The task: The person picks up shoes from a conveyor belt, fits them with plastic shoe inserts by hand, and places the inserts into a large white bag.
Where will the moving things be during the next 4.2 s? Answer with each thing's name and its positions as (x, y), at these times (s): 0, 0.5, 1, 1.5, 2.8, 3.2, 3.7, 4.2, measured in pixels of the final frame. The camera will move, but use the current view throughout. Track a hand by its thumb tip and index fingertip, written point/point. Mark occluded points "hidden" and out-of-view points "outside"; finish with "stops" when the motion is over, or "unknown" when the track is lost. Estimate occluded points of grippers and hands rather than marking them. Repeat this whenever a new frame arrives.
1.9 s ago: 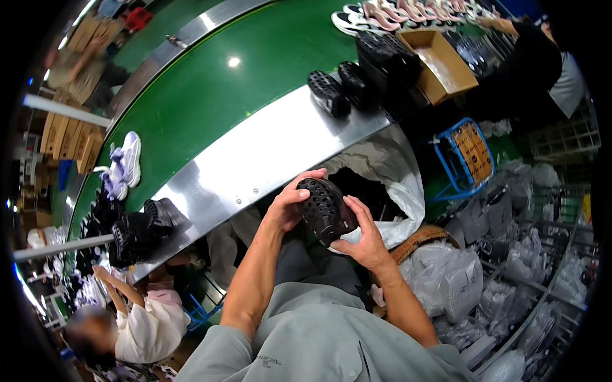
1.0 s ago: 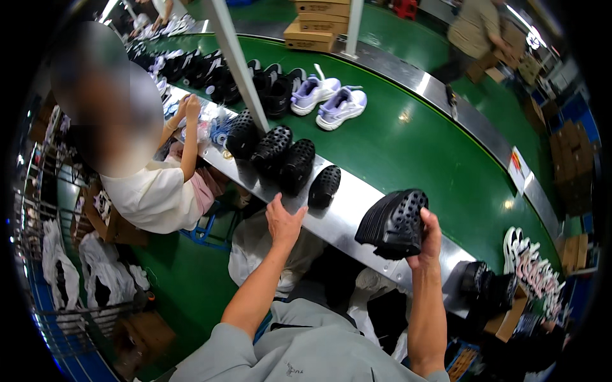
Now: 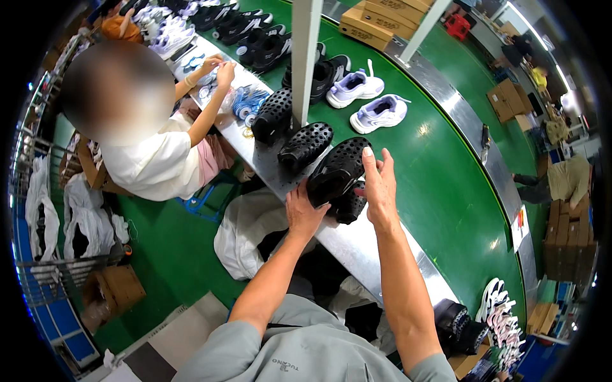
stack of black perforated shoe inserts: (338, 171) (335, 154) stops
stack of black perforated shoe inserts: hidden hidden hidden hidden (360, 347) (358, 347) (411, 357) (462, 328)
left hand: (326, 206)/(305, 177) (360, 219)/(356, 199) (339, 332)/(343, 328) (364, 338)/(360, 335) (365, 345)/(377, 341) (366, 349)/(370, 338) (428, 349)/(428, 337) (475, 315)/(470, 315)
right hand: (367, 149)/(384, 153) (387, 193)/(382, 191) (322, 353)/(323, 353) (347, 348)/(345, 346) (362, 354)/(357, 351) (355, 359)/(352, 353) (391, 367)/(404, 368) (453, 334)/(457, 348)

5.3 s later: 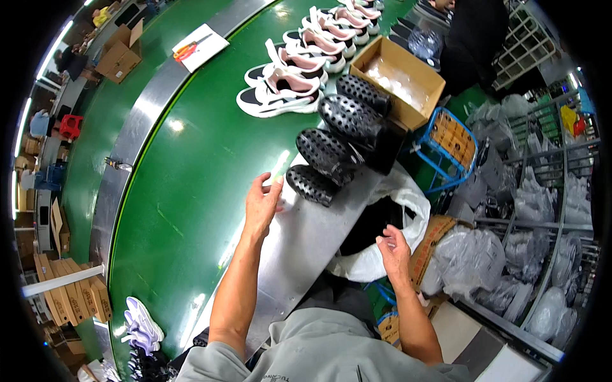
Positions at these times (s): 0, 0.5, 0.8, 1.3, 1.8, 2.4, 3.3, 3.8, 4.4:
small stack of black shoe inserts: hidden hidden hidden hidden (378, 241) (377, 249) (342, 274) (287, 246) (279, 249)
black perforated shoe insert: hidden hidden hidden hidden hidden hidden (344, 288) (281, 302) (285, 234)
large white woven bag: (384, 224) (384, 224) (384, 220) (380, 223) (379, 222) (357, 271) stops
left hand: (282, 174)/(270, 170) (323, 251)/(320, 247) (363, 278)/(359, 257) (366, 285)/(361, 284) (360, 267)/(358, 265) (372, 242)/(369, 239) (330, 275)/(335, 269) (271, 264)/(277, 256) (254, 272)/(268, 254)
right hand: (378, 240)/(389, 226) (383, 291)/(390, 284) (377, 265)/(381, 250) (387, 268)/(390, 261) (377, 250)/(382, 235) (383, 248)/(386, 231) (369, 288)/(370, 272) (311, 296)/(300, 281) (312, 241)/(314, 222)

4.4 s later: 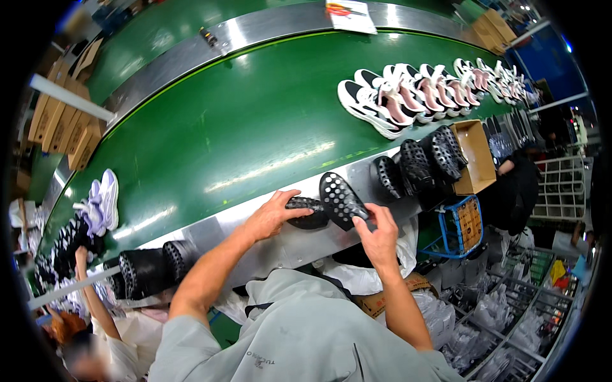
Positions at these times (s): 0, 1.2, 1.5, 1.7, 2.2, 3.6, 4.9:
small stack of black shoe inserts: (306, 212) (299, 249) (255, 266) (143, 284) (130, 272) stops
left hand: (280, 216)/(308, 208) (293, 240)/(285, 223) (264, 283)/(234, 271) (168, 289)/(139, 293) (145, 275)/(121, 279) (274, 330)/(277, 332) (263, 310)/(262, 309)
right hand: (361, 219)/(371, 206) (309, 239)/(309, 226) (274, 247)/(270, 243) (272, 258)/(271, 248) (315, 258)/(314, 255) (272, 291)/(271, 280) (285, 238)/(285, 233)

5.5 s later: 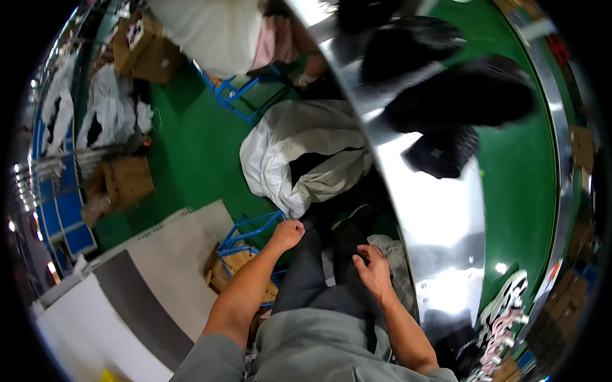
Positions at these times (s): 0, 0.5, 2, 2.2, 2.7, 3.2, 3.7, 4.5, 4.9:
stack of black perforated shoe inserts: hidden hidden (322, 160) (324, 166) (324, 187) (299, 240) (418, 319) outside (462, 368)
thin stack of black shoe inserts: hidden hidden hidden hidden hidden hidden hidden (440, 331) (433, 317)
left hand: (302, 230)/(300, 225) (297, 148)/(297, 151) (308, 169)/(305, 165) (306, 171)/(306, 170) (305, 184)/(306, 180) (262, 213)/(283, 214) (434, 259)/(423, 279) (471, 312)/(456, 315) (464, 297)/(449, 301)
right hand: (358, 257)/(362, 248) (328, 148)/(332, 146) (330, 145)/(334, 146) (328, 153)/(333, 155) (341, 173)/(339, 178) (331, 273)/(356, 241) (392, 338)/(433, 342) outside (453, 369)/outside

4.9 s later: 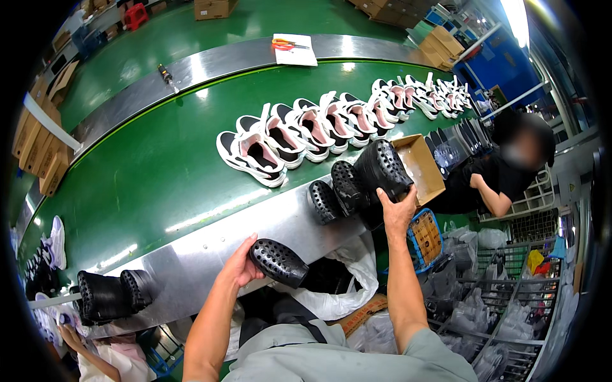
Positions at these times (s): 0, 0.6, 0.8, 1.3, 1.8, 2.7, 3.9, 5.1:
stack of black perforated shoe inserts: (385, 170) (306, 238) (258, 262) (236, 359) (216, 308) (203, 297) stops
thin stack of black shoe inserts: (278, 263) (262, 252) hidden hidden hidden hidden hidden hidden
large white woven bag: (199, 328) (199, 328) (199, 328) (199, 328) (199, 328) (206, 314) (212, 322) (216, 322)
left hand: (255, 233)/(264, 245) (234, 230)/(248, 241) (214, 247)/(235, 251) (216, 373)/(214, 356) (203, 327)/(208, 320) (175, 336)/(171, 333) (189, 340)/(189, 336) (243, 334)/(246, 334)
right hand: (380, 190)/(409, 180) (309, 271)/(328, 233) (270, 286)/(276, 249) (252, 354)/(228, 331) (205, 314)/(204, 305) (169, 288)/(169, 286) (188, 330)/(183, 331) (207, 312)/(200, 306)

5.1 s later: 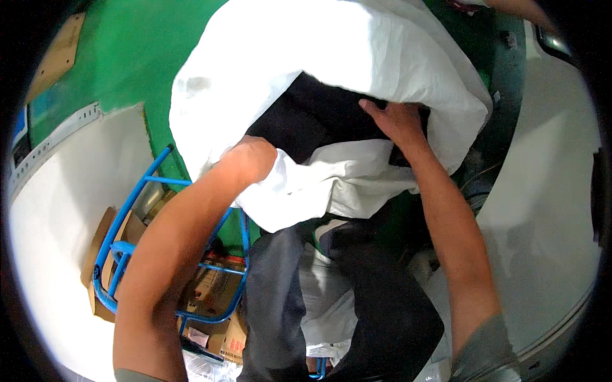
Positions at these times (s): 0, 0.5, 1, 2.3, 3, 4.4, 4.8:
tall stack of black shoe inserts: (301, 124) (292, 137) (294, 142) outside hidden hidden hidden
large white woven bag: (325, 110) (370, 121) stops
left hand: (258, 159)/(256, 161) (260, 123)/(251, 133) (244, 121)/(243, 137) unknown
right hand: (361, 103)/(380, 90) (299, 139)/(321, 143) (323, 94)/(332, 94) outside unknown

